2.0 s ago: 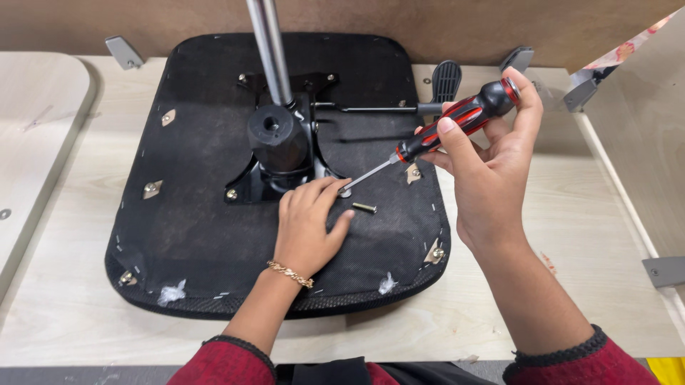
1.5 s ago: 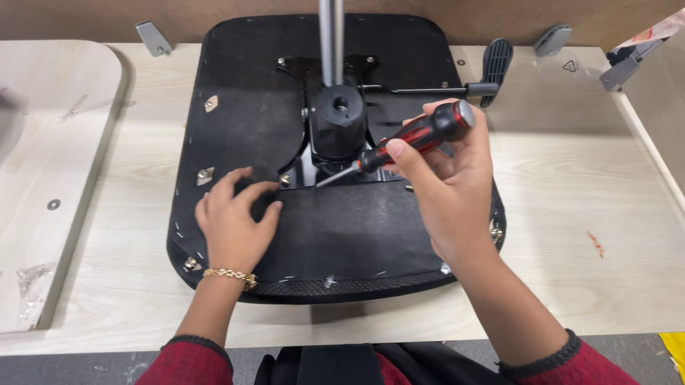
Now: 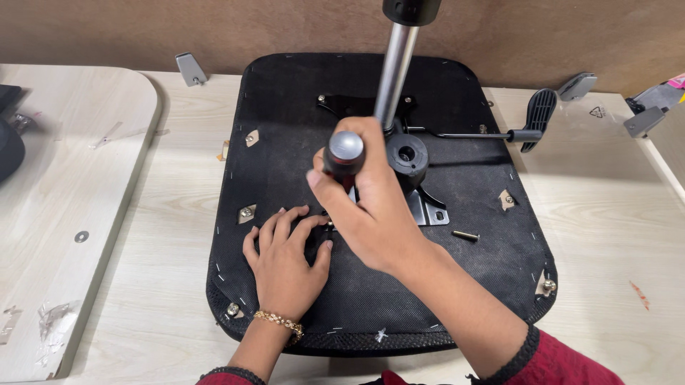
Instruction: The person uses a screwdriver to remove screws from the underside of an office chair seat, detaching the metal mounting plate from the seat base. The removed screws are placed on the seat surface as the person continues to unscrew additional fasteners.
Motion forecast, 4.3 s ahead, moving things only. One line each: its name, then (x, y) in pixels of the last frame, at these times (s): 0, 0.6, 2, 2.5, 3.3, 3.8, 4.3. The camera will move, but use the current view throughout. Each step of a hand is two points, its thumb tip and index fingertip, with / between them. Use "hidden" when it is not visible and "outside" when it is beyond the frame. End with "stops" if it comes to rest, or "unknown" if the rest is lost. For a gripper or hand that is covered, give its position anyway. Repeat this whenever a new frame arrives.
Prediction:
red and black screwdriver: (341, 171) (308, 157) (325, 148) (312, 154) (324, 150) (325, 149) (336, 150)
left hand: (328, 247)/(321, 224) (326, 248)/(317, 221) (328, 177)/(333, 140) (328, 184)/(333, 125) (329, 186)/(332, 144) (336, 184)/(343, 150) (341, 192)/(352, 146)
right hand: (311, 174)/(326, 142) (287, 165)/(292, 109) (320, 157)/(319, 120) (308, 175)/(314, 118) (317, 172)/(324, 120) (319, 160)/(325, 103) (332, 158)/(342, 111)

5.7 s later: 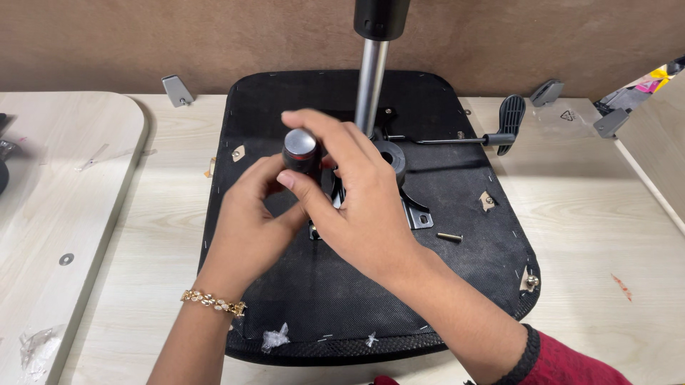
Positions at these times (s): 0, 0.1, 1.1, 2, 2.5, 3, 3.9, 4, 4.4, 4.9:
red and black screwdriver: (304, 166) (305, 159) (304, 160) (318, 167) (315, 164) (310, 166) (309, 158) (313, 154) (306, 160) (305, 163)
left hand: (314, 199)/(310, 158) (317, 198)/(318, 148) (325, 200)/(322, 149) (314, 198)/(311, 159) (325, 194)/(315, 165) (325, 189)/(320, 150) (319, 188)/(314, 147) (314, 186)/(311, 142) (317, 188)/(316, 143) (322, 188)/(315, 145)
right hand: (286, 179)/(296, 115) (298, 169)/(312, 118) (290, 176)/(303, 112) (288, 183)/(303, 114) (284, 184)/(304, 118) (280, 182)/(298, 115) (297, 172)/(313, 105) (303, 163)/(322, 100) (293, 173)/(298, 115) (289, 175)/(297, 123)

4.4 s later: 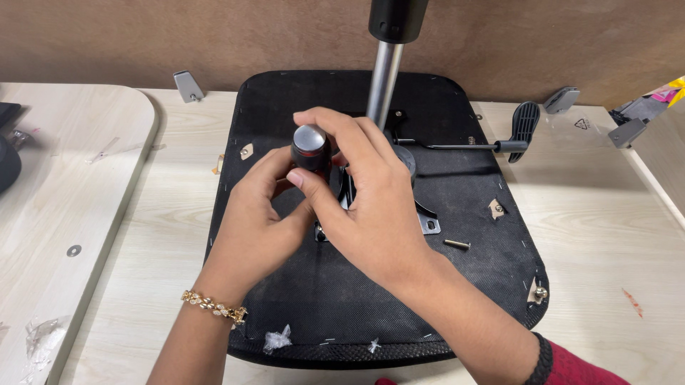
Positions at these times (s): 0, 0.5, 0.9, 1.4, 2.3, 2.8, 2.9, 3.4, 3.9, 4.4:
red and black screwdriver: (311, 164) (311, 166) (316, 158) (316, 161) (324, 162) (322, 165) (320, 160) (320, 161) (317, 153) (324, 155)
left hand: (322, 192)/(323, 147) (327, 192)/(322, 148) (318, 189)/(311, 146) (314, 193)/(307, 152) (321, 192)/(320, 150) (319, 193)/(322, 148) (319, 194)/(316, 152) (315, 188)/(312, 150) (316, 183)/(312, 144) (321, 181)/(316, 144)
right hand: (298, 177)/(304, 119) (294, 179)/(304, 127) (302, 172)/(315, 114) (299, 176)/(312, 112) (314, 172)/(324, 112) (304, 172)/(325, 115) (304, 176)/(323, 112) (304, 176)/(327, 115) (308, 168)/(331, 114) (308, 172)/(335, 111)

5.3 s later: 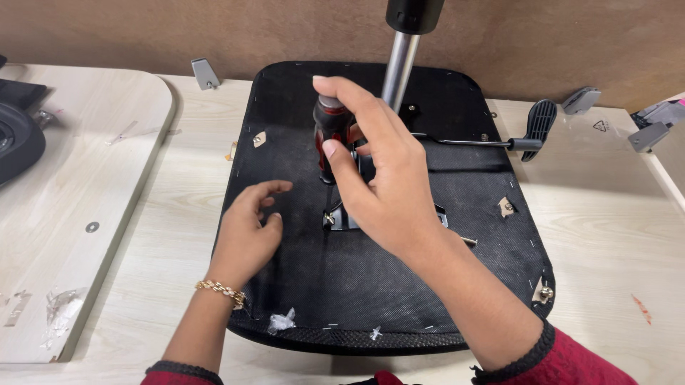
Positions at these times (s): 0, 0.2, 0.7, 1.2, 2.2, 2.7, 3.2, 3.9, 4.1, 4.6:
red and black screwdriver: (330, 152) (337, 148) (327, 141) (326, 135) (344, 158) (350, 165) (367, 167) (332, 146) (332, 143) (310, 147)
left hand: (278, 215)/(288, 186) (281, 207)/(286, 182) (314, 163)/(316, 119) (327, 176)/(317, 134) (335, 226)/(333, 217) (335, 223)/(326, 216) (338, 221)/(325, 214) (333, 224)/(331, 221) (334, 224)/(325, 221) (334, 228)/(324, 202)
right hand: (324, 149)/(326, 88) (320, 144)/(334, 83) (326, 138)/(316, 68) (313, 132)/(316, 60) (325, 168)/(344, 92) (335, 184)/(351, 124) (343, 176)/(368, 128) (317, 155)/(331, 109) (323, 147)/(320, 99) (310, 159)/(307, 125)

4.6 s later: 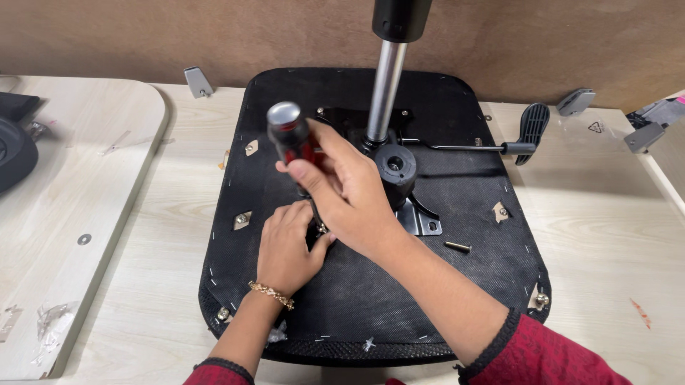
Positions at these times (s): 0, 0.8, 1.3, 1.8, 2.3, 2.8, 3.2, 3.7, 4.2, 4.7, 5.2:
red and black screwdriver: (300, 158) (362, 143) (538, 186) (636, 226) (624, 225) (601, 208) (563, 194) (509, 127) (316, 50) (302, 44) (288, 42)
brass-coloured screw: (322, 228) (313, 218) (362, 239) (407, 235) (445, 232) (442, 230) (445, 229) (445, 229) (445, 229) hidden hidden
left hand: (329, 236)/(320, 210) (325, 221)/(315, 217) (383, 242)/(372, 223) (487, 258)/(491, 248) (481, 257)/(484, 242) (463, 269)/(463, 242) (421, 270)/(423, 257) (338, 208)/(336, 205) (299, 182)/(301, 174) (288, 176)/(295, 171) (290, 177)/(298, 168)
right hand: (299, 171)/(297, 136) (368, 132)/(378, 102) (600, 170)/(591, 174) outside/(675, 228) outside/(664, 227) (651, 210)/(650, 207) (601, 189)/(636, 180) (511, 128)/(584, 99) (308, 65)/(314, 13) (293, 54)/(298, 13) (275, 51)/(280, 14)

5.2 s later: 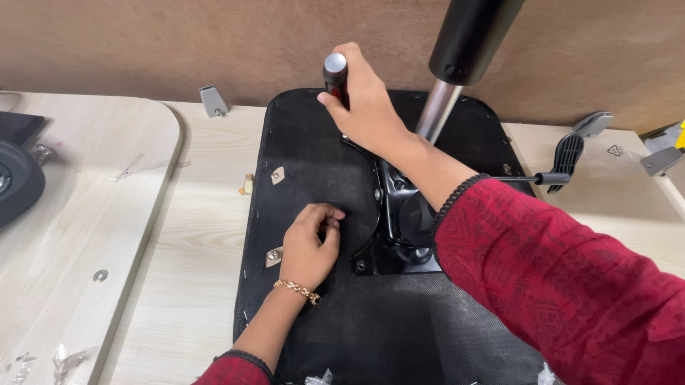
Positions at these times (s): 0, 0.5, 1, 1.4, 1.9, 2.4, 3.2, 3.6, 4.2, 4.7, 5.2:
red and black screwdriver: (337, 88) (329, 96) (331, 96) (332, 92) (327, 97) (326, 96) (329, 94) (335, 92) (331, 95) (328, 93) (340, 101)
left hand: (331, 226)/(339, 216) (332, 223)/(340, 218) (333, 225)/(340, 219) (333, 225)/(340, 219) (333, 225)/(339, 219) (333, 225)/(339, 218) (331, 149)/(323, 121) (350, 107)/(325, 65) (336, 101)/(320, 73) (335, 99)/(315, 74) (329, 137)/(311, 134)
right hand: (321, 95)/(332, 60) (316, 108)/(323, 77) (315, 106)/(323, 78) (323, 105)/(326, 70) (313, 110)/(319, 83) (320, 112)/(321, 82) (323, 107)/(326, 72) (328, 108)/(327, 77) (317, 113)/(323, 82) (321, 104)/(329, 73) (332, 113)/(334, 81)

